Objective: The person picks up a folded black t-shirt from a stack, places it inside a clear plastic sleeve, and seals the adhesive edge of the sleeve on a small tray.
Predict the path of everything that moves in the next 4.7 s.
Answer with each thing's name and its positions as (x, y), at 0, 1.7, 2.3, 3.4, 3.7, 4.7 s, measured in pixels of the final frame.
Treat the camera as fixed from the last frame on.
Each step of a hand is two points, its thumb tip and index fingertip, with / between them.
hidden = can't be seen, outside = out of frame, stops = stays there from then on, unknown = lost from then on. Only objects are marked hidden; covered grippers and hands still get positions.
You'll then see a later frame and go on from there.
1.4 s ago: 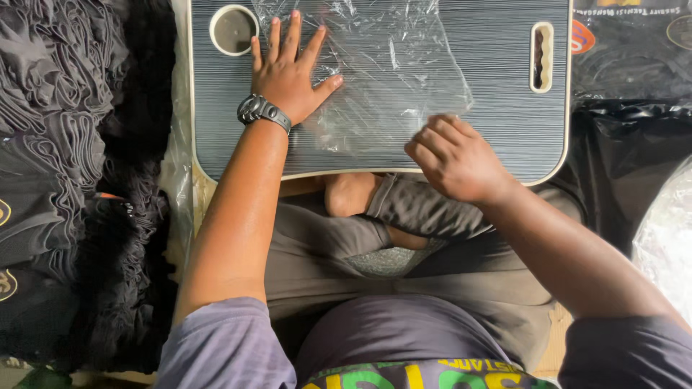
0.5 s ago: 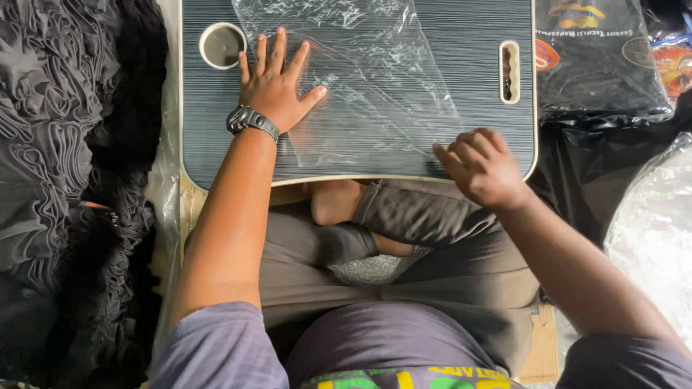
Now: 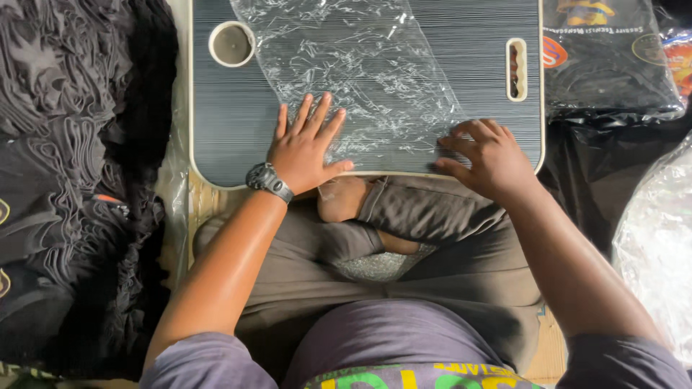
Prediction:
folded black printed t-shirt: (24, 303) (0, 282) outside (419, 377) (402, 354) (443, 199)
clear plastic sleeve: (351, 76) (350, 67) (350, 67) (350, 67) (350, 67) (330, 62)
left hand: (353, 171)/(343, 116) outside outside (381, 294)/(380, 297) (364, 312)/(368, 308) (359, 160)/(355, 149)
right hand: (440, 168)/(446, 147) (106, 285)/(58, 281) (84, 317)/(90, 276) (390, 296)/(415, 247) (377, 295)/(369, 271) (461, 200)/(467, 204)

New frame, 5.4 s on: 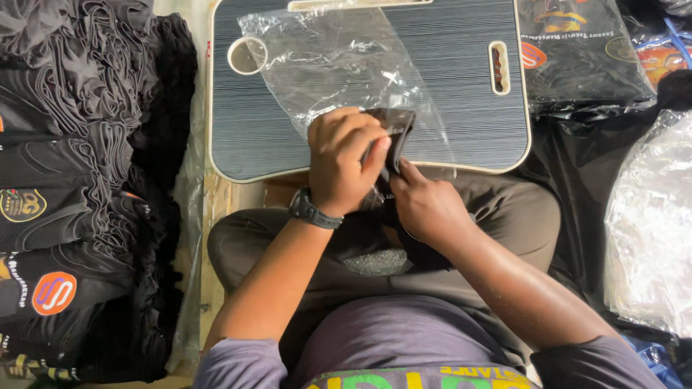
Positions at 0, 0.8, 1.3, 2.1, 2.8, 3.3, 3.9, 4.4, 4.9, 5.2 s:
folded black printed t-shirt: (391, 162) (463, 125) (505, 148) (556, 128) (521, 99) (344, 130) (341, 119) (332, 131) (360, 118) (358, 109)
clear plastic sleeve: (346, 86) (487, 122) (560, 126) (562, 133) (550, 123) (336, 109) (350, 95) (343, 103) (359, 92) (347, 75)
left hand: (390, 147)/(386, 142) (438, 344)/(441, 211) (428, 313)/(465, 137) (453, 270)/(447, 245) (418, 269)/(415, 240) (259, 117)/(290, 107) (288, 94)/(292, 92) (308, 114)/(313, 124) (312, 104)/(317, 123) (304, 91)/(307, 115)
right hand: (405, 200)/(398, 186) (459, 215)/(474, 159) (521, 166)/(568, 145) (678, 129)/outside (607, 41)/(664, 11) (340, 134)/(347, 125) (331, 127)/(339, 107) (325, 132)/(326, 121) (399, 119)/(383, 76) (400, 125)/(382, 98)

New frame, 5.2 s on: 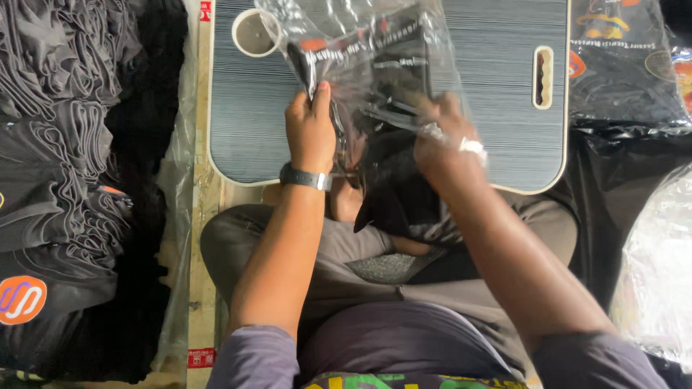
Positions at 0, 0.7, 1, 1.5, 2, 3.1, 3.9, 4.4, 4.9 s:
folded black printed t-shirt: (384, 113) (383, 95) (385, 88) (391, 88) (390, 88) (369, 66) (371, 59) (368, 60) (367, 70)
clear plastic sleeve: (373, 70) (376, 50) (382, 49) (390, 65) (389, 69) (361, 57) (366, 67) (367, 68) (380, 81)
left hand: (324, 87)/(324, 116) (315, 49)/(320, 72) (321, 43)/(330, 56) (342, 158)/(317, 133) (331, 172)/(328, 148) (321, 184)/(327, 155) (317, 183)/(322, 152) (314, 177)/(314, 153) (355, 193)/(363, 177)
right hand: (430, 136)/(411, 102) (434, 149)/(414, 85) (464, 138)/(443, 100) (373, 187)/(400, 158) (368, 215)/(354, 163) (325, 135)/(313, 95) (339, 139)/(337, 79) (362, 187)/(348, 150) (415, 172)/(425, 166)

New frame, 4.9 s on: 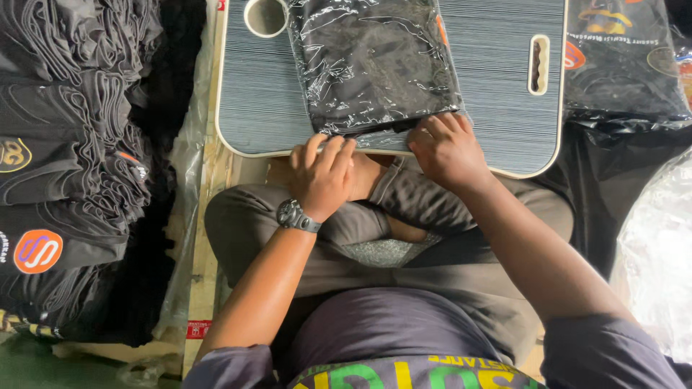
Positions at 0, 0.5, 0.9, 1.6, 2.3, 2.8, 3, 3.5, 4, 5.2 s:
clear plastic sleeve: (376, 59) (373, 58) (371, 62) (369, 62) (363, 59) (363, 59) (363, 57) (364, 58) (366, 50) (357, 52)
left hand: (350, 166)/(358, 150) (371, 165)/(368, 160) (336, 164)/(336, 167) (320, 168)/(319, 168) (305, 157)/(306, 154) (305, 140)/(304, 141) (303, 141)/(297, 137) (301, 142)/(284, 121) (293, 138)/(275, 114) (354, 29)/outside
right hand: (409, 150)/(420, 145) (414, 156)/(414, 155) (430, 157)/(430, 158) (450, 158)/(440, 156) (453, 142)/(452, 137) (451, 126)/(450, 119) (444, 124)/(451, 107) (335, 165)/(340, 135) (439, 134)/(465, 106) (358, 16)/outside

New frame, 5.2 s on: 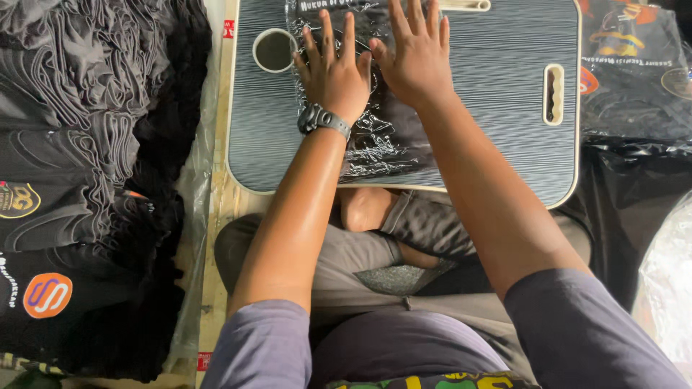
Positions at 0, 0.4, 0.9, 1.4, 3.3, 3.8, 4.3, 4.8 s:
folded black printed t-shirt: (368, 84) (368, 84) (368, 84) (401, 123) (620, 107) (639, 85) stops
clear plastic sleeve: (368, 84) (368, 84) (368, 84) (404, 123) (621, 107) (639, 85) stops
left hand: (368, 61)/(348, 23) (368, 62)/(349, 34) (365, 132)/(354, 90) (379, 226)/(397, 201) (390, 125)/(394, 109) (397, 124)/(398, 110) (396, 129)/(400, 117) (397, 132)/(401, 121)
right hand: (374, 50)/(394, 4) (366, 61)/(386, 22) (417, 107)/(424, 63) (414, 217)/(405, 199) (653, 102)/(655, 99) (659, 137)/(670, 133) (666, 283)/outside (676, 306)/(684, 286)

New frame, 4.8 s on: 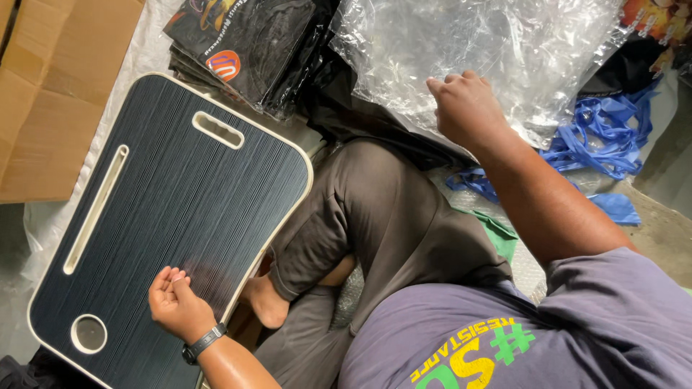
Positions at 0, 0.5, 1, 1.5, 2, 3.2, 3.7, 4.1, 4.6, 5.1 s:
clear plastic sleeve: hidden hidden (434, 49) (183, 218) (132, 291) (163, 274) (136, 279) (142, 274) (139, 275) (158, 260)
left hand: (177, 281)/(170, 273) (180, 280)/(171, 272) (176, 282)/(169, 272) outside (176, 365)/(153, 337) (207, 309)/(195, 288) (159, 293)/(130, 289) (163, 288)/(130, 286) (164, 272)/(128, 257) (165, 272)/(129, 257)
right hand: (445, 110)/(434, 89) (388, 112)/(409, 55) (414, 37)/(409, 15) (275, 289)/(272, 294) (230, 308)/(235, 281) (192, 274)/(162, 231) (196, 258)/(166, 246) (209, 220)/(193, 215) (199, 223)/(207, 224) (217, 243)/(190, 224)

